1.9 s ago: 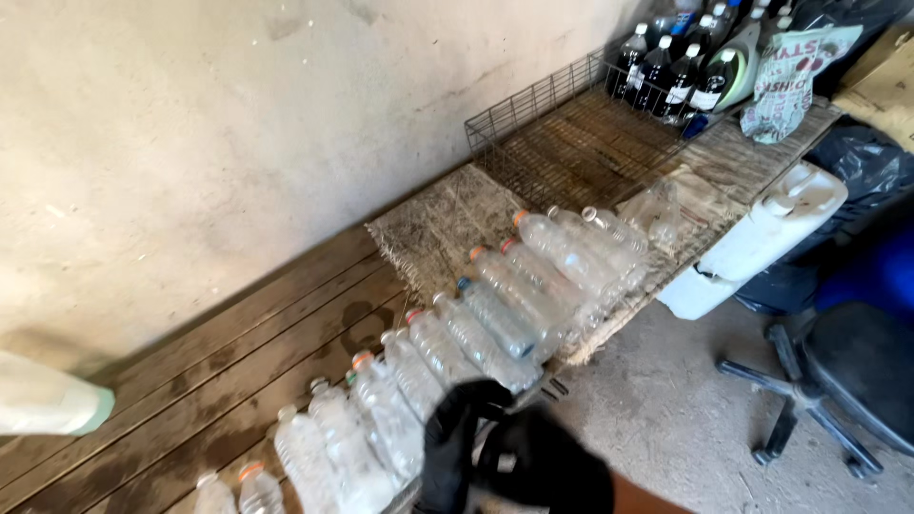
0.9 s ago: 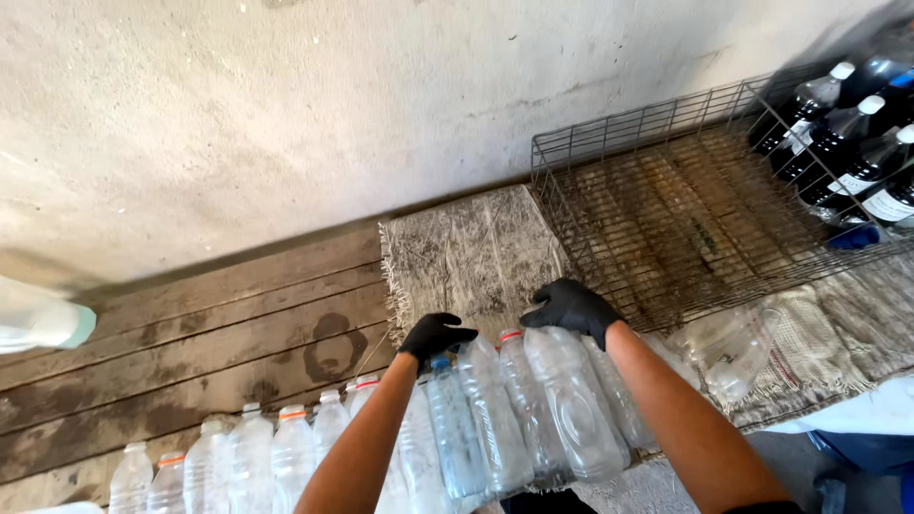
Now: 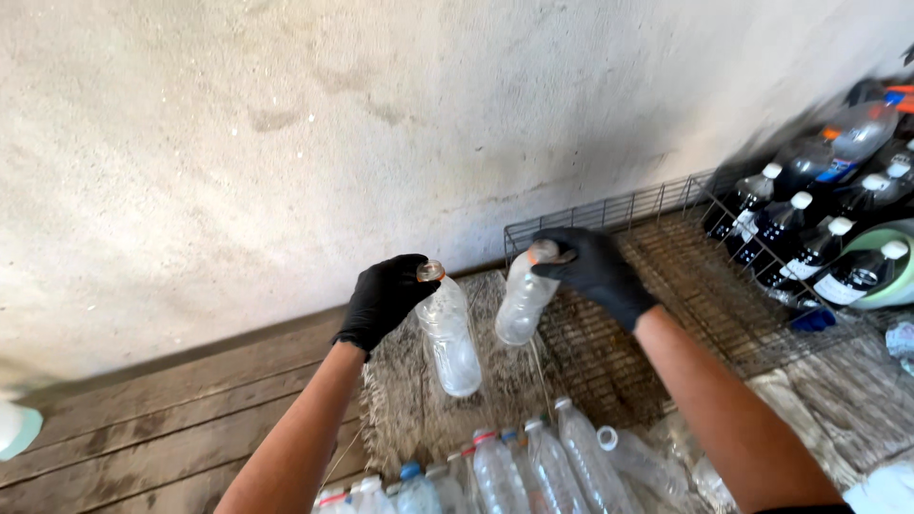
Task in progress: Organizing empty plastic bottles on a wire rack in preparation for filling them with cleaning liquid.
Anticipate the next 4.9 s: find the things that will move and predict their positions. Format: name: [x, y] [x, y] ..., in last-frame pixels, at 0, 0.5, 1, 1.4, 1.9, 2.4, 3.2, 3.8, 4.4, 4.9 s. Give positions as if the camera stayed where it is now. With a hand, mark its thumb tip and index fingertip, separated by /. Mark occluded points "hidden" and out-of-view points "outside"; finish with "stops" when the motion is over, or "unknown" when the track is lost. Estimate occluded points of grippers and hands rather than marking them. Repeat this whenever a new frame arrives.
clear bottle with orange neck ring: [450, 331] [467, 263] [468, 251] [467, 253] [462, 260] stops
clear bottle with orange neck ring: [526, 296] [500, 263] [497, 248] [492, 246] [497, 239] stops
left hand: [445, 283]/[428, 261] [473, 248]/[461, 232] [470, 235]/[463, 217] [467, 234]/[458, 216] [458, 245]/[440, 216] [306, 431]/[282, 389] outside outside outside outside
right hand: [531, 263]/[535, 233] [500, 249]/[494, 227] [500, 229]/[492, 208] [496, 229]/[488, 207] [507, 235]/[509, 197] [667, 326]/[652, 304] outside [499, 509]/[487, 484] outside/[436, 500] outside

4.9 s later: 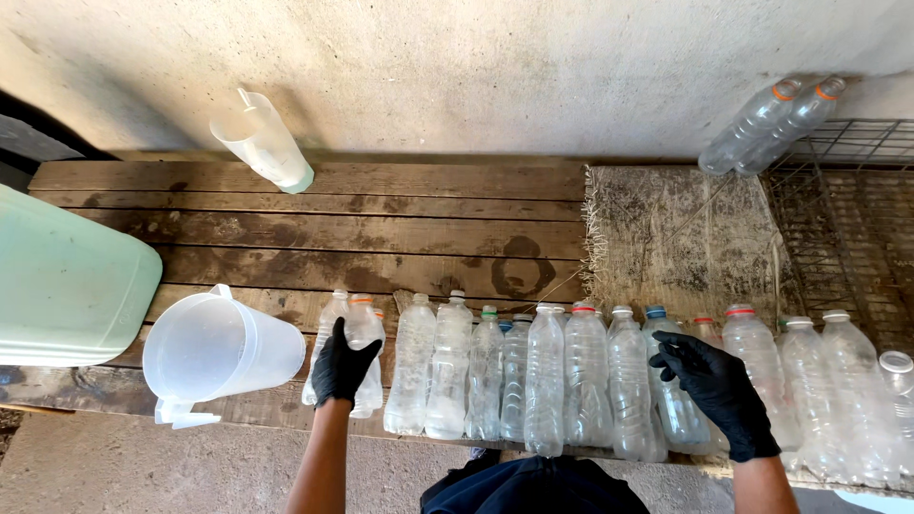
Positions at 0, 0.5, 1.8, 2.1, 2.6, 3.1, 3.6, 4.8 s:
clear ribbed bottle: [410, 366] [410, 366] [664, 150] [705, 136] [698, 126] [689, 128] stops
clear bottle with black neck ring: [448, 367] [448, 367] [729, 157] [744, 145] [717, 127] [715, 126] [727, 116] [727, 116]
small clear bottle with orange ring: [364, 354] [386, 351] hidden hidden [386, 327] stops
left hand: [378, 341]/[339, 316] [406, 287]/[390, 266] [668, 91]/[673, 70] [721, 97]/[726, 79] [698, 95]/[704, 93] [696, 100]/[713, 82] [731, 57]/[713, 81] [374, 304]/[356, 290]
right hand: [670, 356]/[658, 335] [462, 285]/[469, 263] [763, 126]/[772, 94] [767, 121]/[765, 94] [749, 100]/[744, 77] [752, 89]/[741, 70] [753, 113]/[772, 54] [684, 327]/[673, 315]

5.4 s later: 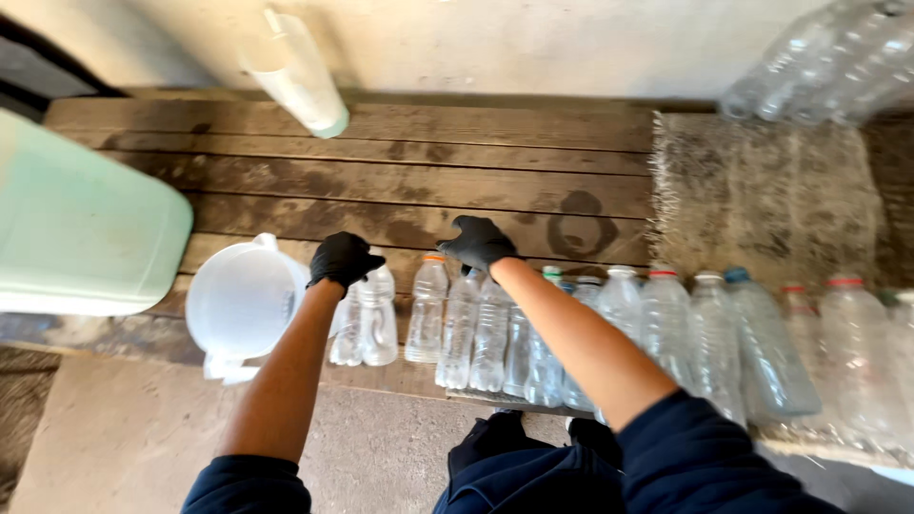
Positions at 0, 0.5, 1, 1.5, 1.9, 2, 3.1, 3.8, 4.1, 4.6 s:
small clear bottle with orange ring: [377, 314] [375, 293] [508, 164] [712, 87] [705, 79] [705, 76] [703, 68] [695, 72] stops
small clear bottle with orange ring: [427, 308] [424, 308] [584, 149] [773, 94] [736, 84] [734, 80] [741, 70] [733, 73] stops
left hand: [382, 265]/[368, 262] [369, 255]/[353, 243] [516, 124]/[492, 94] [719, 53]/[730, 44] [709, 59]/[718, 45] [713, 51]/[722, 36] [700, 53]/[745, 0] [580, 234]/[577, 195] [602, 276]/[598, 244] [667, 269]/[659, 240]
right hand: [441, 244]/[450, 228] [420, 250]/[445, 221] [596, 107]/[606, 77] [807, 69]/[805, 35] [766, 67]/[767, 31] [763, 65]/[761, 36] [796, 35]/[782, 3] outside outside outside

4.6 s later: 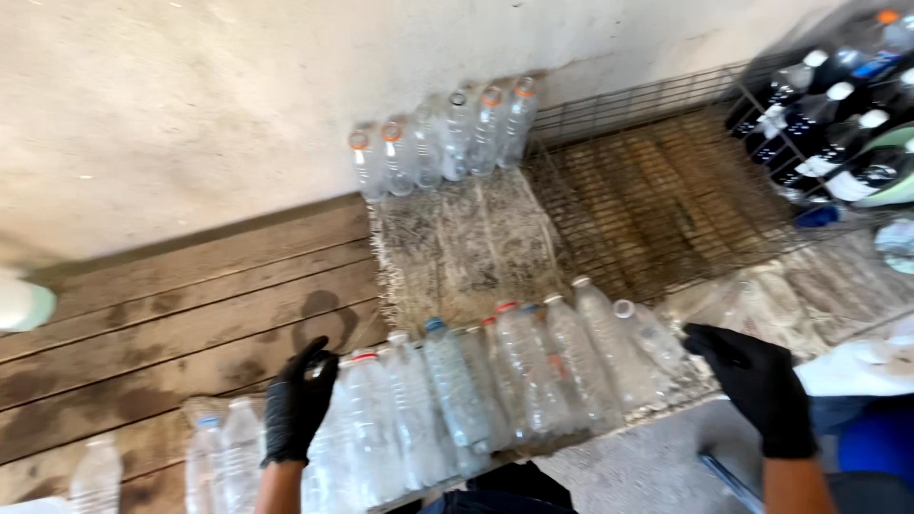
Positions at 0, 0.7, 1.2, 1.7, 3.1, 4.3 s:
small clear bottle with dark ring: [243, 457] [243, 457] [245, 469] [247, 481] [249, 373] [487, 298]
small clear bottle with dark ring: hidden hidden hidden hidden [184, 492] [233, 287]
left hand: [337, 360]/[327, 334] [350, 352]/[343, 337] [264, 366]/[253, 355] [243, 417]/[237, 400] [193, 348]/[192, 326] [210, 270]/[207, 271]
right hand: [701, 348]/[697, 324] [512, 323]/[517, 289] [521, 316]/[532, 289] [571, 298]/[576, 285] [295, 396]/[295, 349] [488, 269]/[494, 233]

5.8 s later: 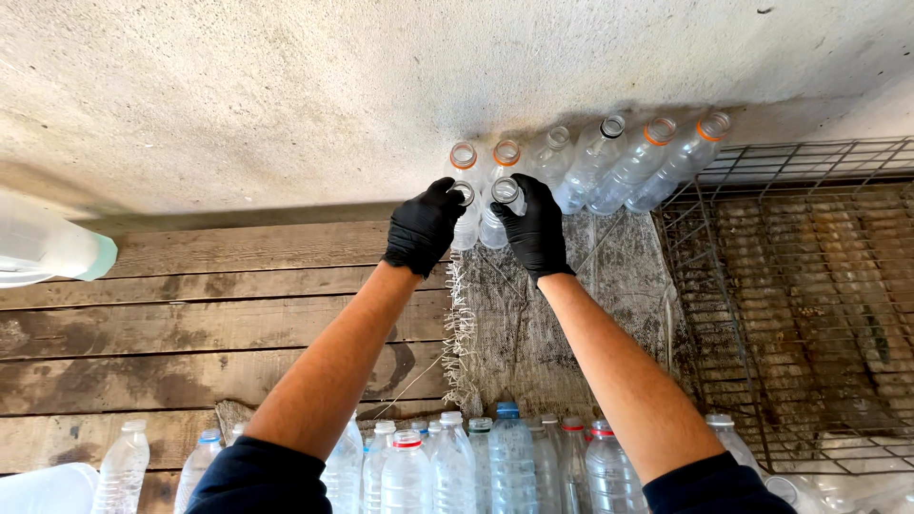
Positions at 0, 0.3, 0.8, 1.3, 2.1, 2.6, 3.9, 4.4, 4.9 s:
clear bottle with red neck ring: [407, 475] [407, 475] [407, 475] [423, 504] outside [368, 487] [547, 224] [547, 224] [553, 231]
clear bottle with red neck ring: [611, 468] [611, 468] [611, 468] [611, 468] [611, 468] [628, 513] [584, 222] [581, 214] [581, 215]
left hand: [458, 209]/[459, 201] [455, 221]/[456, 172] [333, 390]/[341, 368] [249, 460]/[249, 439] outside/[372, 485] [373, 453]/[368, 412] [550, 198]/[563, 191] [550, 185]/[555, 188] [552, 217]/[584, 178]
right hand: [494, 204]/[511, 178] [497, 215]/[531, 175] [480, 391]/[485, 365] [395, 467]/[404, 433] outside [573, 438]/[633, 385] [598, 212]/[598, 177] [593, 208]/[593, 171] [645, 234]/[661, 184]

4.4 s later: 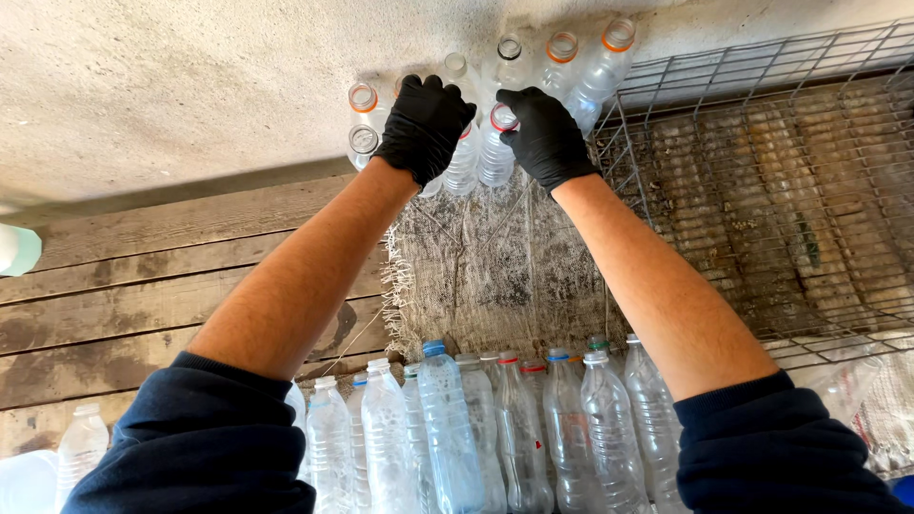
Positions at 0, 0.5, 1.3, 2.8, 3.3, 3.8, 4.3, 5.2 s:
clear bottle with white neck ring: [480, 425] [480, 425] [480, 425] [441, 306] [390, 275] [525, 218] [559, 157] [569, 140]
clear bottle with green neck ring: [418, 428] [418, 428] [418, 428] [418, 428] [427, 434] [637, 273] [595, 146] [594, 135]
blue-tinted bottle with blue neck: [450, 425] [450, 425] [450, 425] [415, 322] [481, 268] stops
left hand: [452, 117]/[459, 120] [458, 152]/[480, 104] [502, 342]/[506, 327] [396, 249]/[394, 239] [348, 217]/[339, 202] [506, 138]/[504, 130] [556, 122]/[563, 121] [539, 147]/[557, 105]
right hand: [505, 139]/[498, 98] [546, 157]/[555, 101] [719, 418]/[705, 359] [483, 450]/[478, 427] [400, 372]/[435, 326] [657, 277]/[669, 212] [613, 140]/[612, 93] [610, 138]/[618, 75]

